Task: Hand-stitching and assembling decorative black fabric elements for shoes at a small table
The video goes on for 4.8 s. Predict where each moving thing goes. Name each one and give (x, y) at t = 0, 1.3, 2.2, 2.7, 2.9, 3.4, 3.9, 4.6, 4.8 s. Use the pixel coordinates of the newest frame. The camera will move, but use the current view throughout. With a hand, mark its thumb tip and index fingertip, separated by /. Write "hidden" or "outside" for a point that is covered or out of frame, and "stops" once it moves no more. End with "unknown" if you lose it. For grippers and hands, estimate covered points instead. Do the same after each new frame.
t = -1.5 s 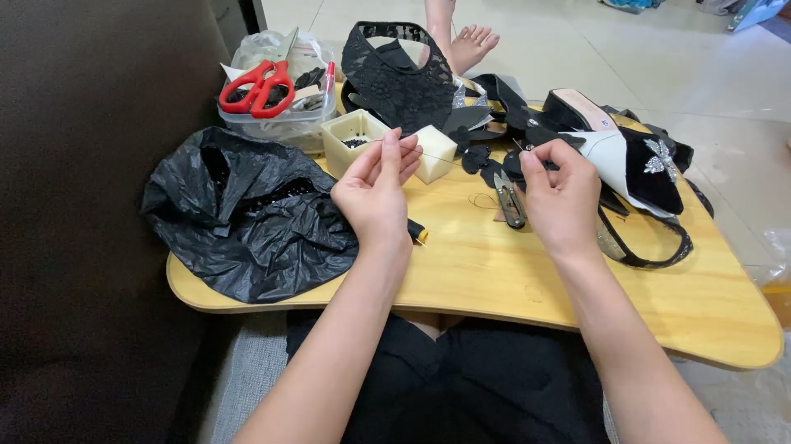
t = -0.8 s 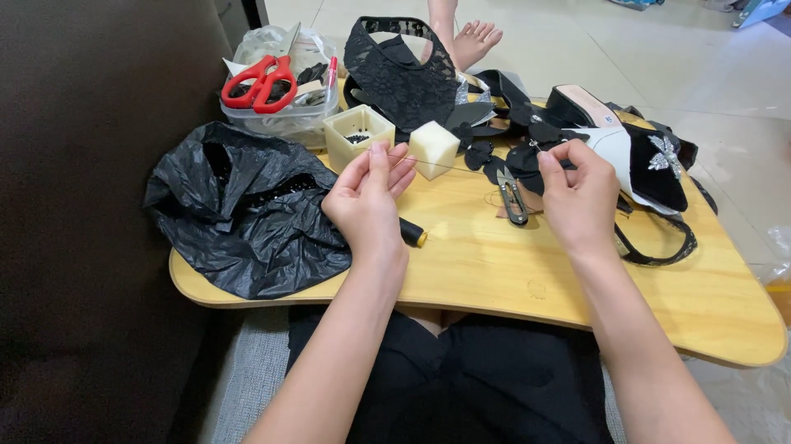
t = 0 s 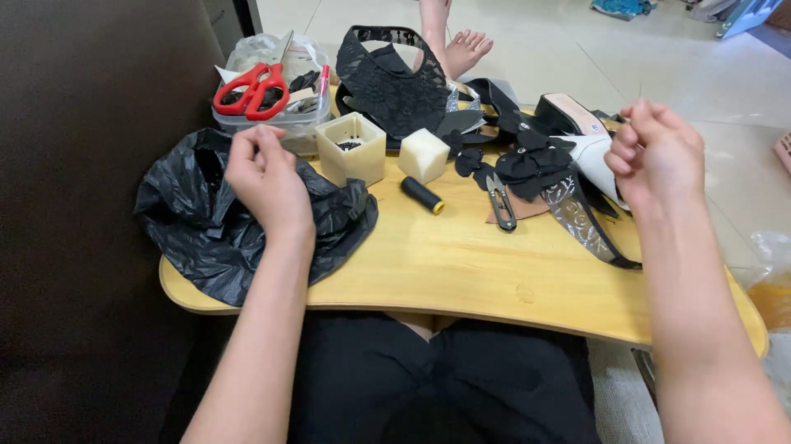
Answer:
metal thread snips: (501, 202) (501, 202) (482, 191) (469, 183) (442, 203) (438, 182) (453, 158) (416, 226) (411, 222)
needle with black thread: (457, 120) (362, 121) (445, 189) (425, 186) (416, 186) (395, 183) (404, 191) (388, 203) (387, 203)
left hand: (264, 130)/(281, 138) (244, 133)/(267, 144) (401, 174)/(417, 183) (405, 181)/(416, 186) (384, 179)/(401, 181) (385, 172)/(400, 176) (390, 200)/(402, 205) (383, 201)/(393, 205) (382, 202)/(392, 205)
right hand: (642, 101)/(634, 106) (476, 106)/(462, 117) (498, 196)/(500, 209) (470, 164)/(455, 163) (440, 164)/(418, 195) (388, 193)/(394, 197) (406, 162)/(413, 168) (400, 189)/(393, 225) (397, 180)/(390, 216)

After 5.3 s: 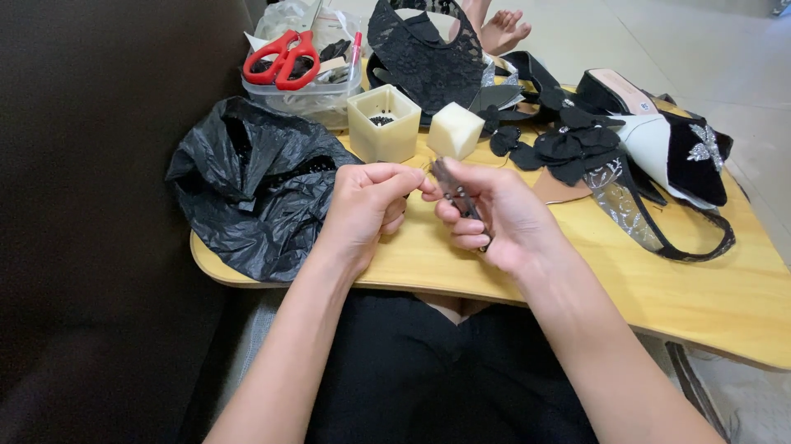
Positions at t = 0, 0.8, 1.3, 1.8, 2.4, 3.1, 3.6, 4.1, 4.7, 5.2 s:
metal thread snips: (460, 199) (529, 189) (575, 183) stops
white foam cube: (455, 131) (455, 131) (459, 132) (454, 121) (454, 121) (548, 121) (539, 156) (557, 155) stops
needle with black thread: (425, 180) (435, 185) (459, 157) (445, 139) (423, 111) (438, 94) (439, 91) (441, 106) (438, 128) (429, 129)
left hand: (420, 176)/(431, 184) (404, 169)/(417, 170) (443, 165)/(454, 176) (406, 78)/(428, 84) (304, 114)/(318, 124) (251, 136)/(248, 150) (250, 137)/(249, 146) (238, 130)/(248, 145) (243, 132)/(250, 142) (363, 110)/(382, 110)
right hand: (443, 150)/(433, 188) (511, 123)/(502, 118) (490, 112)/(491, 108) (418, 115)/(385, 155) (575, 58)/(562, 84) (643, 23)/(630, 41) (638, 16)/(623, 25) (640, 39)/(625, 55) (689, 29)/(662, 50) (509, 76)/(488, 82)

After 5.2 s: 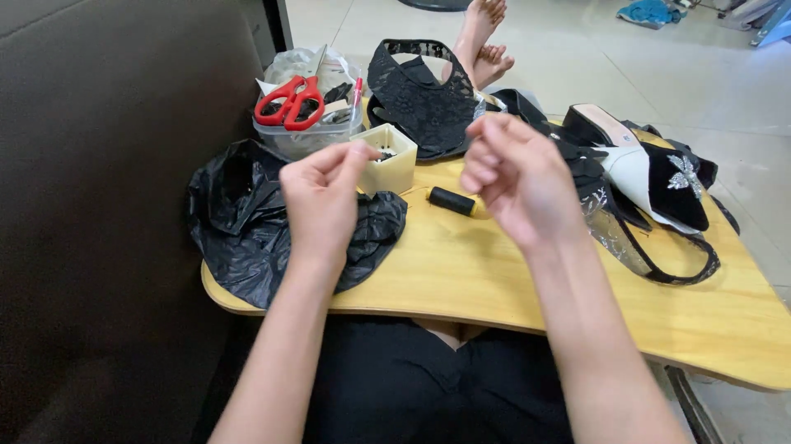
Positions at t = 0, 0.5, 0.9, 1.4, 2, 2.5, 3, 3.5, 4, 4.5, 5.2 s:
needle with black thread: (420, 166) (432, 177) (433, 183) (434, 190) (430, 191) (418, 188) (447, 193) (456, 184) (452, 167) (447, 179) (440, 229)
left hand: (360, 152)/(377, 151) (418, 174)/(432, 179) (426, 188)/(438, 189) (422, 190)/(429, 192) (422, 187)/(427, 188) (395, 176)/(406, 182) (427, 205)/(429, 211) (429, 216)/(436, 223) (438, 174)/(439, 153) (441, 188)/(440, 171) (430, 189)/(431, 191)
right hand: (489, 119)/(471, 124) (435, 175)/(430, 154) (434, 187)/(430, 167) (438, 176)/(437, 168) (430, 184)/(430, 169) (441, 207)/(435, 201) (464, 191)/(463, 192) (479, 170)/(477, 172) (470, 168)/(463, 159) (456, 187)/(448, 174) (444, 184)/(446, 173)

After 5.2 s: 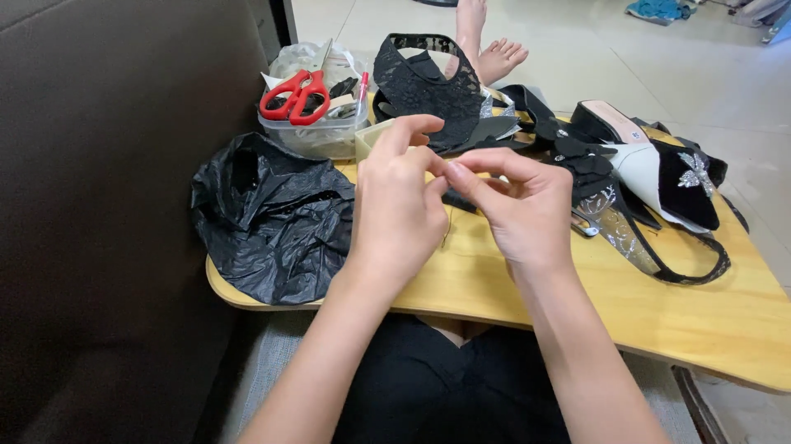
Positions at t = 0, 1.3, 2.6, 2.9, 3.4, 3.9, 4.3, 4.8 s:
needle with black thread: (446, 222) (449, 229) (527, 207) (486, 243) (454, 253) (524, 148) (561, 227) (470, 178)
left hand: (437, 182)/(438, 184) (435, 181)/(429, 177) (367, 171)/(375, 156) (479, 189)/(485, 177) (454, 180)/(447, 206) (414, 132)/(415, 156) (397, 118)/(400, 143) (466, 183)/(459, 197)
right hand: (451, 177)/(453, 166) (442, 190)/(441, 195) (544, 156)/(540, 171) (467, 203)/(457, 208) (488, 180)/(483, 192) (655, 134)/(641, 146) (590, 149)/(615, 132) (454, 204)/(450, 177)

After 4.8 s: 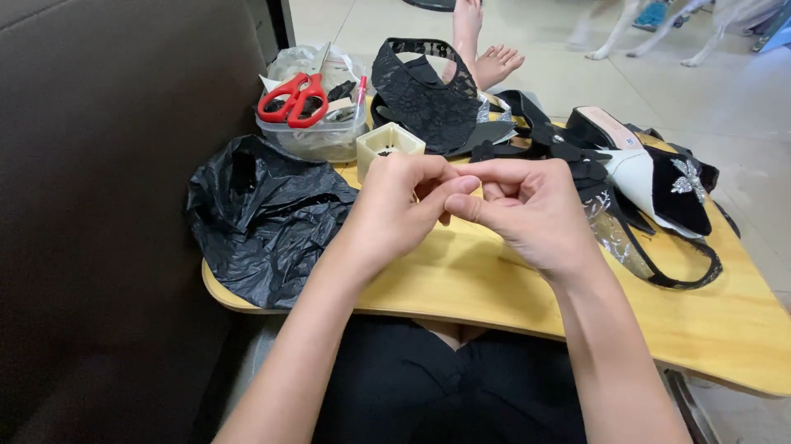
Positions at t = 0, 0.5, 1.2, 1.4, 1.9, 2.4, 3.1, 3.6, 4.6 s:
white foam cube: (527, 238) (527, 238) (527, 238) (527, 238) (527, 238) (527, 238) (527, 238) (527, 238) (433, 193)
needle with black thread: (470, 179) (454, 193) (440, 182) (451, 185) (459, 209) (458, 208) (451, 195) (461, 231) (479, 150)
left hand: (466, 184)/(458, 198) (443, 196)/(442, 219) (420, 173)/(416, 200) (414, 178)/(417, 182) (443, 190)/(439, 180) (444, 187)/(439, 187) (444, 187)/(443, 189) (420, 185)/(411, 166) (384, 128)/(395, 144)
right hand: (453, 205)/(450, 178) (445, 212)/(446, 205) (456, 204)/(456, 201) (461, 195)/(465, 192) (455, 199)/(460, 196) (452, 203)/(455, 197) (446, 206)/(449, 203) (454, 203)/(461, 151) (578, 162)/(574, 165)

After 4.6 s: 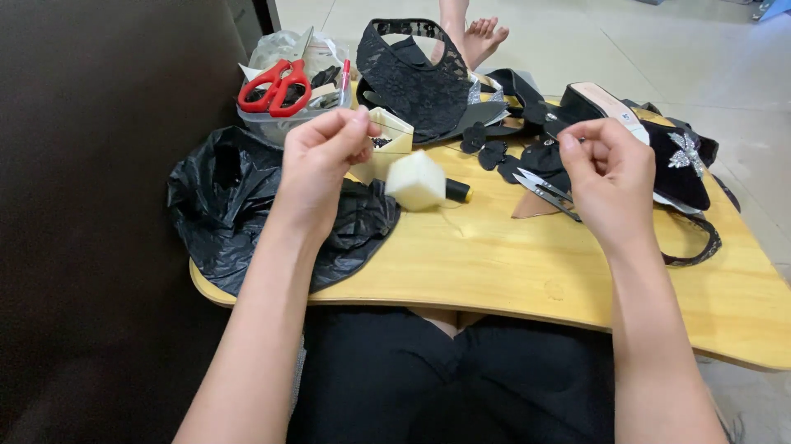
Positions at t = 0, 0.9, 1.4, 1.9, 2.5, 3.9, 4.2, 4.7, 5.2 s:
white foam cube: (415, 180) (425, 184) (425, 184) (493, 124) (515, 164) stops
black thread spool with yellow core: (456, 190) (456, 190) (456, 190) (456, 190) (456, 190) (415, 140) (373, 140) (325, 92) (324, 56)
needle with black thread: (463, 133) (454, 170) (441, 228) (444, 189) (420, 180) hidden (501, 178) stops
left hand: (362, 116)/(375, 132) (425, 236)/(429, 232) (425, 235)/(423, 232) (416, 213)/(409, 216) (421, 207)/(410, 225) (397, 151)/(400, 126) (372, 125)/(376, 117) (347, 100)/(326, 91) (329, 66)/(317, 63)
right hand: (566, 141)/(563, 144) (475, 139)/(463, 139) (430, 171)/(440, 186) (533, 110)/(525, 111) (460, 127)/(469, 92) (427, 150)/(408, 147) (427, 133)/(395, 144) (413, 177)/(423, 159) (419, 191)/(418, 186)

